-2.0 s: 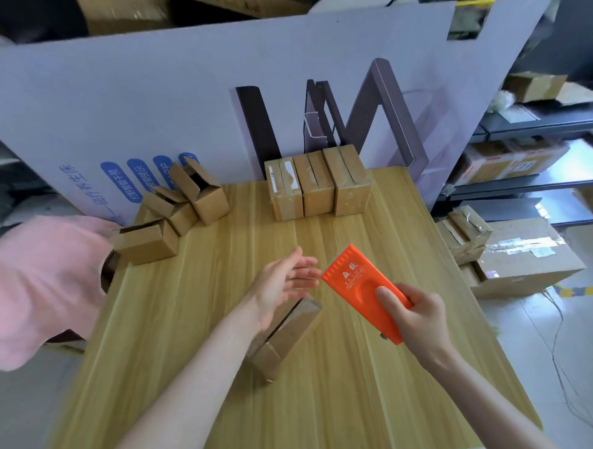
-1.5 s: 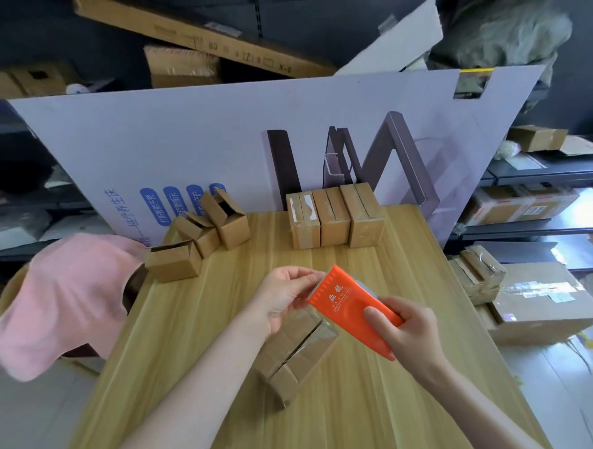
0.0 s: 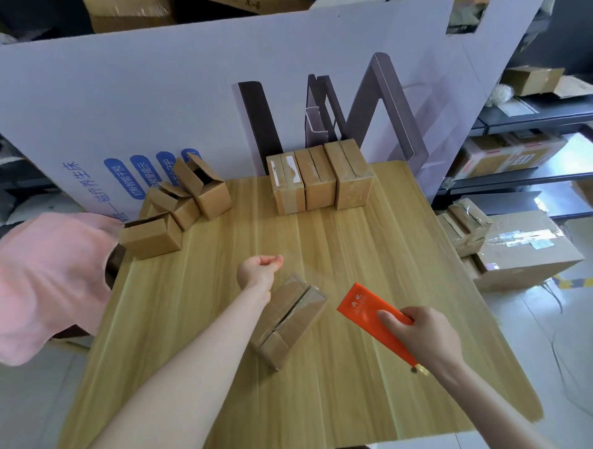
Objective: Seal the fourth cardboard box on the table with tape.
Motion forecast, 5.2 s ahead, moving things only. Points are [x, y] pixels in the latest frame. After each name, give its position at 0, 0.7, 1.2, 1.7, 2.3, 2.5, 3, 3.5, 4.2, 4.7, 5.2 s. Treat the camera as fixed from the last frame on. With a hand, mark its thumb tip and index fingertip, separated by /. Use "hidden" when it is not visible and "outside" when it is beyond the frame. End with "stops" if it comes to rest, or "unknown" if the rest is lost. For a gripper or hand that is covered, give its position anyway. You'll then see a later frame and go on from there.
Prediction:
orange tape dispenser with tape roll: [378, 324] [356, 316] [341, 290] [335, 292] [345, 292] [347, 292] [349, 293] [345, 293] [345, 295] [345, 295] [347, 290]
small brown cardboard box: [289, 321] [292, 320] [296, 330] [303, 326] [322, 321] [325, 322] [325, 325] [323, 325] [319, 323] [318, 323] [324, 329]
left hand: [282, 258]/[276, 262] [284, 273]/[249, 276] [285, 288]/[277, 295] [276, 294]/[275, 304] [287, 309]/[285, 295] [309, 304]/[304, 281] [316, 311]/[306, 280] [314, 313]/[310, 279] [286, 311]/[291, 304] [286, 311]/[284, 300] [291, 302]/[284, 274]
right hand: [382, 310]/[396, 333] [360, 305]/[372, 324] [339, 278]/[354, 285] [337, 280]/[348, 289] [352, 276]/[356, 303] [354, 277]/[358, 304] [357, 278]/[359, 305] [354, 281]/[355, 305] [351, 280]/[352, 305] [352, 282]/[351, 304] [356, 277]/[354, 301]

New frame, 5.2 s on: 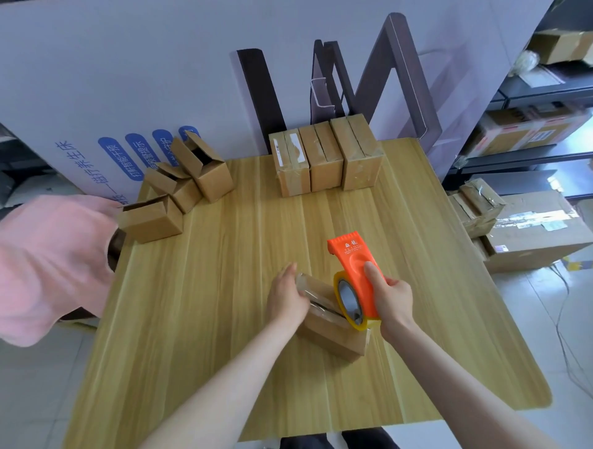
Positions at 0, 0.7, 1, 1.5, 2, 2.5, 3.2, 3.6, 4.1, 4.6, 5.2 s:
orange tape dispenser with tape roll: [356, 277] [371, 279] [361, 270] [357, 263] [355, 262] [342, 265] [412, 295] [399, 292] [382, 289] [363, 274] [379, 272]
small brown cardboard box: [331, 317] [291, 279] [309, 300] [310, 314] [310, 314] [310, 314] [310, 314] [310, 314] [315, 313] [317, 314] [337, 312]
left hand: [296, 288]/[289, 260] [263, 290]/[256, 272] [279, 307]/[277, 280] [301, 216]/[320, 236] [316, 237]/[319, 234] [302, 234]/[300, 232] [290, 236]/[287, 235] [296, 248]/[294, 248] [308, 262]/[291, 261] [311, 277]/[302, 279] [308, 287]/[304, 292]
right hand: [365, 264]/[363, 288] [381, 268]/[381, 293] [370, 257]/[369, 281] [365, 258]/[368, 274] [365, 258]/[367, 269] [351, 260]/[355, 273] [414, 285]/[430, 302] [399, 279]/[416, 294] [383, 276]/[402, 287] [365, 261]/[378, 267] [390, 260]/[393, 290]

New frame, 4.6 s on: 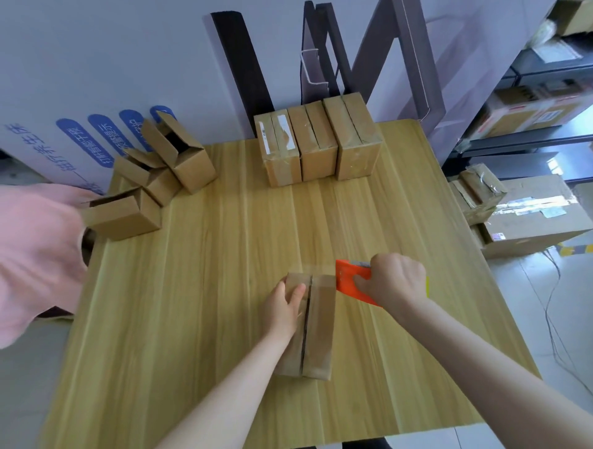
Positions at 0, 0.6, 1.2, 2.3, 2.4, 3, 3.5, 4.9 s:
orange tape dispenser with tape roll: [359, 282] [378, 284] [370, 300] [369, 299] [368, 299] [367, 300] [364, 295] [395, 268]
small brown cardboard box: [309, 326] [330, 324] [335, 330] [331, 329] [332, 330] [325, 328] [327, 340] [294, 282]
left hand: [301, 283]/[292, 283] [299, 296]/[294, 298] [308, 297]/[308, 271] [313, 307]/[330, 268] [315, 305]/[311, 247] [292, 299]/[287, 285] [290, 307]/[320, 267] [285, 291]/[240, 271]
right hand: [362, 267]/[376, 275] [391, 271]/[393, 304] [384, 283]/[378, 311] [383, 281]/[376, 310] [382, 281]/[377, 313] [381, 284]/[374, 311] [378, 276]/[370, 302] [405, 248]/[403, 279]

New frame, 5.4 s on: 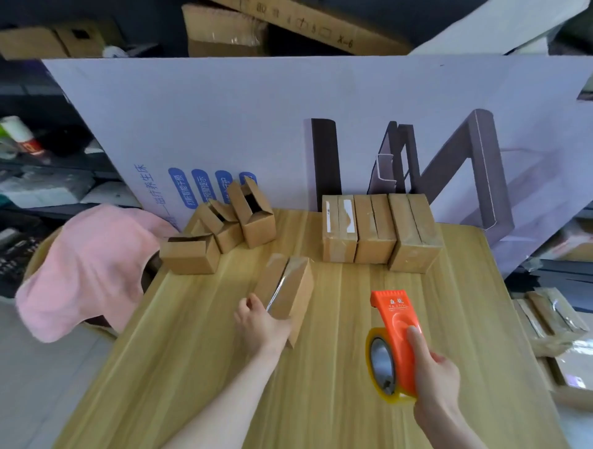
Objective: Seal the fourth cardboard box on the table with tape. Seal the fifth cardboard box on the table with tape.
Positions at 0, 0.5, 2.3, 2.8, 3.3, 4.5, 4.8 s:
orange tape dispenser with tape roll: [396, 343] [353, 299] [329, 326] [344, 330] [358, 334] [365, 400] [315, 402]
small brown cardboard box: [285, 294] [308, 233] [311, 222] stops
narrow brown cardboard box: [253, 212] [253, 212] [251, 255] [257, 239] [254, 234] [286, 400] [286, 400]
left hand: [293, 319]/[251, 297] [304, 246]/[283, 232] [247, 282]/[235, 246] [259, 241]/[226, 226] [270, 255]/[241, 228] [283, 338]/[287, 325] [281, 347]/[287, 346]
right hand: [409, 326]/[400, 355] [365, 287]/[356, 309] [342, 313]/[335, 342] unknown

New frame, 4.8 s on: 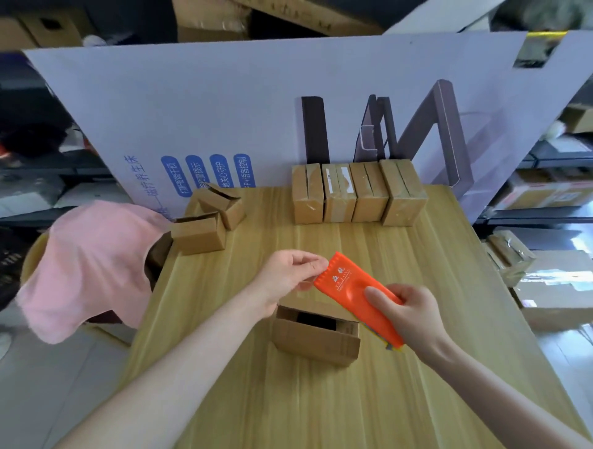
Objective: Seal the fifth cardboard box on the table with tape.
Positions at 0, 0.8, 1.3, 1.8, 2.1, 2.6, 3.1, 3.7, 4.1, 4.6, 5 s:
orange tape dispenser with tape roll: [359, 298] [316, 292] [371, 313] [347, 316] [346, 314] [350, 315] [340, 315] [341, 319] [354, 326] [418, 347] [390, 332]
left hand: [328, 262]/[329, 265] [276, 267]/[278, 263] [230, 280]/[230, 276] [234, 292]/[232, 295] [243, 303]/[240, 307] [265, 313]/[263, 314] [273, 317]/[248, 307] [307, 289]/[304, 307] [304, 291]/[300, 309] [308, 291]/[302, 309] [350, 321]/[335, 316]
right hand: [367, 291]/[371, 309] [320, 283]/[330, 300] [369, 299]/[385, 319] [342, 309]/[358, 318] [340, 305]/[356, 312] [349, 307]/[362, 318] [336, 309]/[351, 317] [338, 311]/[356, 321] [348, 316]/[368, 324] [411, 337]/[433, 348] [382, 319]/[399, 318]

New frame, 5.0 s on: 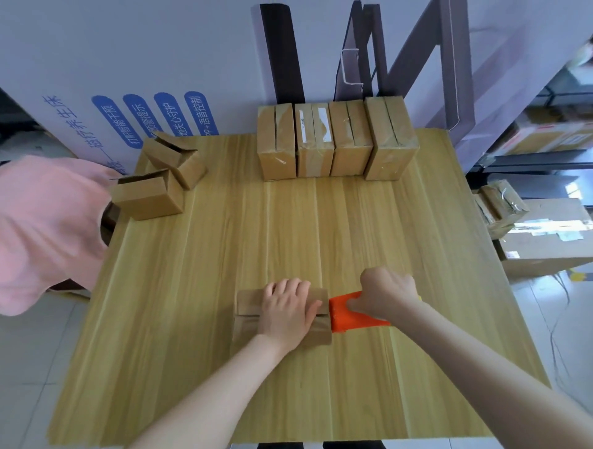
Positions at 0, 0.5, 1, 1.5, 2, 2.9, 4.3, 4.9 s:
orange tape dispenser with tape roll: [359, 312] [358, 308] [355, 307] [368, 302] [362, 288] [336, 295] [354, 329] [350, 303]
narrow brown cardboard box: [283, 318] [281, 317] [280, 322] [281, 313] [267, 335] [267, 335] [278, 320] [286, 329]
left hand: [317, 298]/[303, 289] [316, 295]/[302, 295] [315, 297]/[302, 297] [280, 274]/[261, 260] [315, 242]/[322, 248] [265, 235]/[269, 230] [283, 262]/[285, 265] [291, 277]/[275, 267]
right hand: [352, 296]/[371, 296] [342, 289]/[361, 284] [343, 285]/[350, 286] [375, 296]/[379, 315] [373, 285]/[377, 298] [345, 292]/[365, 307] [359, 317]/[374, 338] [353, 287]/[370, 298]

